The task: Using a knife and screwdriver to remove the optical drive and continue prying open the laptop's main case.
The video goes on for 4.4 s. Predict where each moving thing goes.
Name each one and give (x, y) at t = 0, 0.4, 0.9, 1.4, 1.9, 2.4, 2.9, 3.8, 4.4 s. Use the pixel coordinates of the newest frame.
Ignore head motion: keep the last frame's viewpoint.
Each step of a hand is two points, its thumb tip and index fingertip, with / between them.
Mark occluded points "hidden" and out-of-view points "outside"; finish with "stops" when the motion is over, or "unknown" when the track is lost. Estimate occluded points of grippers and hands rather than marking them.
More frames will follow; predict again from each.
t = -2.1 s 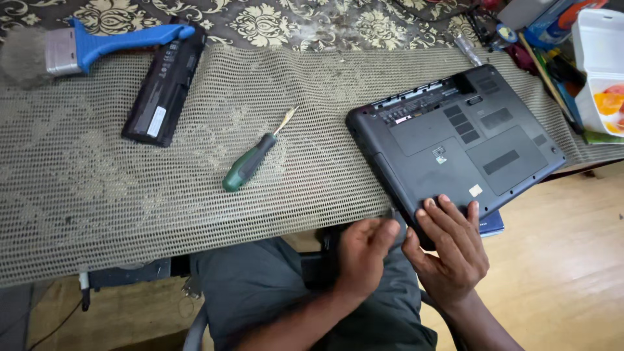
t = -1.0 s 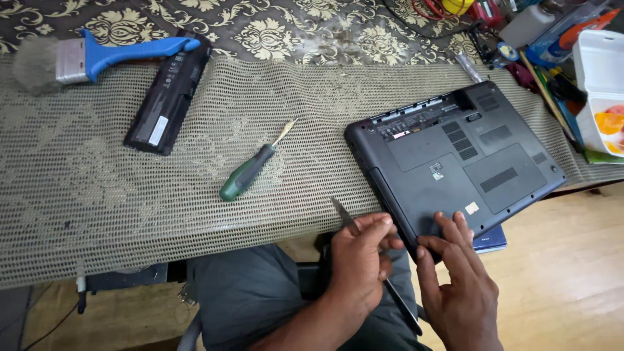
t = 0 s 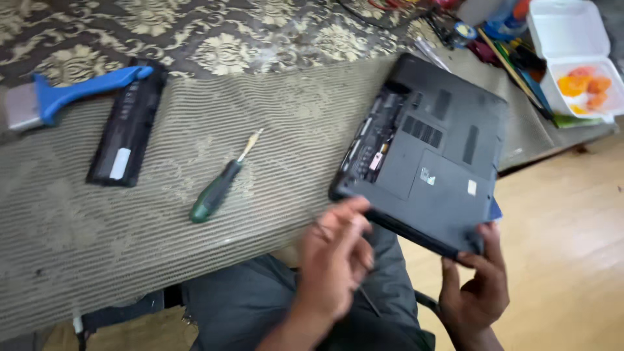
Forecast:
black laptop: (424, 156) (431, 146) (382, 134) (378, 134) (383, 135) (383, 131) (385, 129) (373, 130) (386, 128)
metal table knife: (353, 278) (364, 207) (344, 232) (318, 264) (367, 286) (334, 184) (335, 187) (337, 168) (334, 178)
silver optical drive: (414, 236) (431, 232) (413, 216) (431, 214) (441, 211) (438, 212) (443, 211) (431, 212) (429, 212)
left hand: (361, 220)/(364, 203) (362, 206)/(354, 189) (342, 237)/(321, 219) (400, 231)/(400, 213) (425, 232)/(422, 206) (410, 204)/(398, 207) (408, 214)/(402, 225) (415, 219)/(394, 212) (413, 209)/(407, 210)
right hand: (451, 257)/(462, 260) (491, 224)/(505, 201) (461, 213)/(458, 200) (419, 222)/(432, 206) (420, 221)/(434, 200) (419, 218)/(440, 207) (425, 219)/(437, 196) (409, 220)/(429, 199) (420, 219)/(436, 210)

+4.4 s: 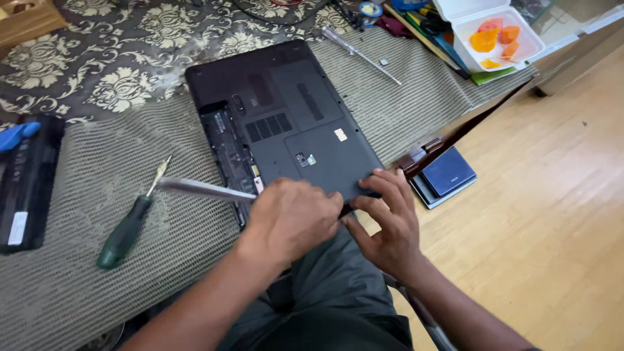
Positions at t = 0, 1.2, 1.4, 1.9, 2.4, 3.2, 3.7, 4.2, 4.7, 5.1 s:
metal table knife: (246, 197) (253, 291) (243, 306) (274, 300) (254, 348) (215, 301) (196, 277) (36, 298) outside outside
silver optical drive: (347, 208) (331, 230) (330, 236) (348, 270) (346, 344) outside outside outside outside outside
left hand: (331, 209)/(327, 211) (333, 267)/(333, 275) (331, 261)/(336, 247) (366, 303)/(365, 289) (377, 347)/(380, 326) (284, 275)/(283, 285) (235, 281)/(239, 283) (81, 297)/(89, 249) outside outside
right hand: (340, 217)/(351, 206) (365, 246)/(363, 237) (362, 247)/(366, 244) (386, 288)/(389, 289) outside/(406, 319) (330, 271)/(324, 258) (313, 266)/(302, 248) (283, 286)/(270, 246) (341, 246)/(346, 214) (315, 246)/(327, 232)

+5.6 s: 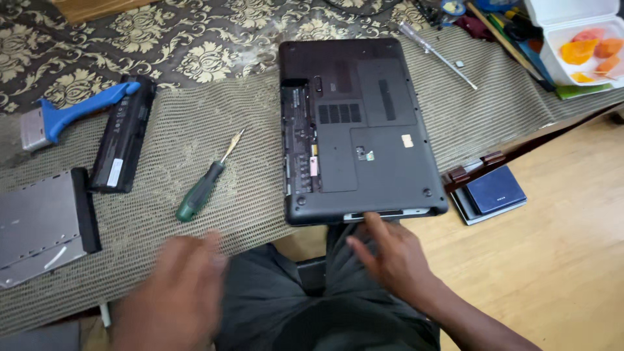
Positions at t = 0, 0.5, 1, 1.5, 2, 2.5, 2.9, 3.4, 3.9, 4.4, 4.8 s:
black laptop: (359, 130) (363, 124) (363, 129) (362, 132) (358, 133) (363, 116) (362, 88) (355, 78) (349, 95) (349, 95) (339, 112)
metal table knife: (149, 246) (262, 238) (280, 227) (335, 204) (345, 201) (334, 160) (329, 93) (323, 78) (303, 124) (283, 118) (287, 158)
left hand: (217, 267)/(211, 230) (359, 210)/(347, 180) (360, 203)/(347, 186) (410, 197)/(418, 178) (411, 201)/(423, 186) (431, 157)/(434, 149) (437, 106)/(432, 117) (429, 89)/(420, 98) (410, 127)/(414, 116) (402, 118)/(409, 103) (395, 157)/(404, 140)
right hand: (349, 244)/(360, 220) (425, 218)/(466, 191) (427, 209)/(445, 183) (416, 215)/(446, 176) (426, 214)/(442, 178) (454, 191)/(459, 152) (457, 128)/(478, 96) (447, 110)/(463, 75) (437, 185)/(461, 150) (416, 173)/(439, 130) (428, 177)/(400, 101)

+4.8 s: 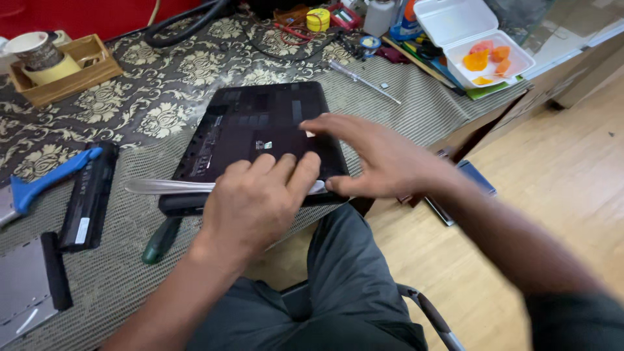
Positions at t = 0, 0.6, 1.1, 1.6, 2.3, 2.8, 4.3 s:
black laptop: (261, 143) (254, 143) (248, 142) (245, 150) (245, 153) (242, 156) (239, 156)
metal table knife: (213, 187) (280, 247) (323, 286) (316, 291) (322, 288) (322, 276) (311, 254)
left hand: (304, 171)/(308, 156) (250, 190)/(267, 174) (335, 288)/(348, 257) (320, 249)/(338, 239) (322, 246)/(337, 231) (323, 252)/(331, 236) (317, 248)/(317, 233)
right hand: (334, 182)/(303, 127) (312, 191)/(298, 162) (297, 190)/(289, 160) (291, 207)/(287, 178) (291, 222)/(285, 194) (293, 224)/(281, 197) (311, 188)/(287, 173)

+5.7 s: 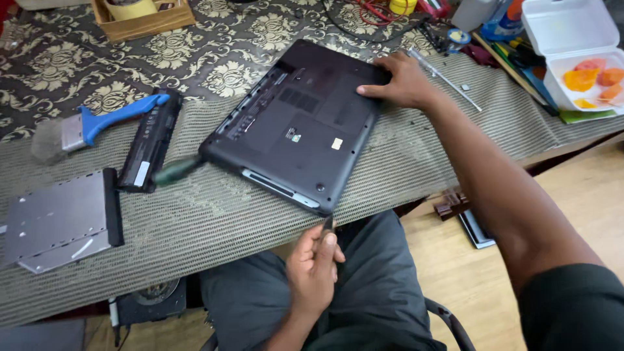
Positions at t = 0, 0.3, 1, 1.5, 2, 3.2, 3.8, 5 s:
metal table knife: (326, 236) (310, 239) (311, 277) (315, 271) (315, 263) (330, 251) (353, 259) (367, 256)
green-handled screwdriver: (193, 164) (193, 164) (193, 164) (193, 164) (193, 164) (193, 164) (201, 163) (307, 168)
left hand: (329, 237)/(335, 224) (316, 236)/(318, 223) (301, 224)/(311, 211) (302, 219)/(308, 204) (304, 213)/(311, 200) (268, 218)/(268, 202) (184, 181)/(186, 173) (303, 177)/(298, 136)
right hand: (360, 91)/(373, 61) (366, 93)/(377, 72) (367, 97)/(383, 72) (368, 97)/(383, 72) (369, 97)/(383, 72) (332, 258)/(317, 252) (353, 266)/(339, 256) (373, 264)/(360, 244)

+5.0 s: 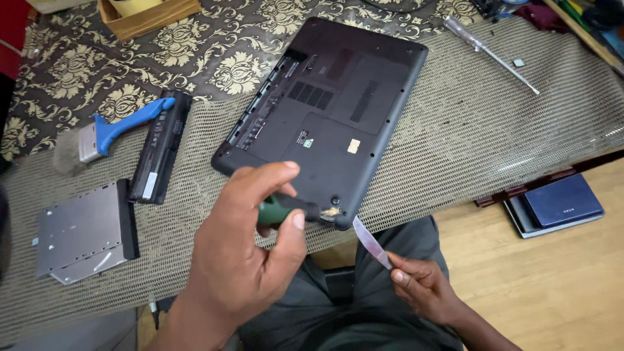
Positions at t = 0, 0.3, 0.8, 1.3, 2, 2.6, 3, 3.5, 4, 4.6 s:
green-handled screwdriver: (300, 210) hidden hidden hidden hidden (355, 189) (356, 186) (357, 186) (358, 185) (351, 171)
left hand: (297, 218)/(290, 170) (340, 233)/(366, 186) (363, 222)/(372, 203) (369, 210)/(405, 142) (362, 199)/(404, 134) (365, 198)/(387, 144) (361, 204)/(395, 139) (371, 196)/(349, 154) (352, 203)/(401, 132) (368, 189)/(358, 148)

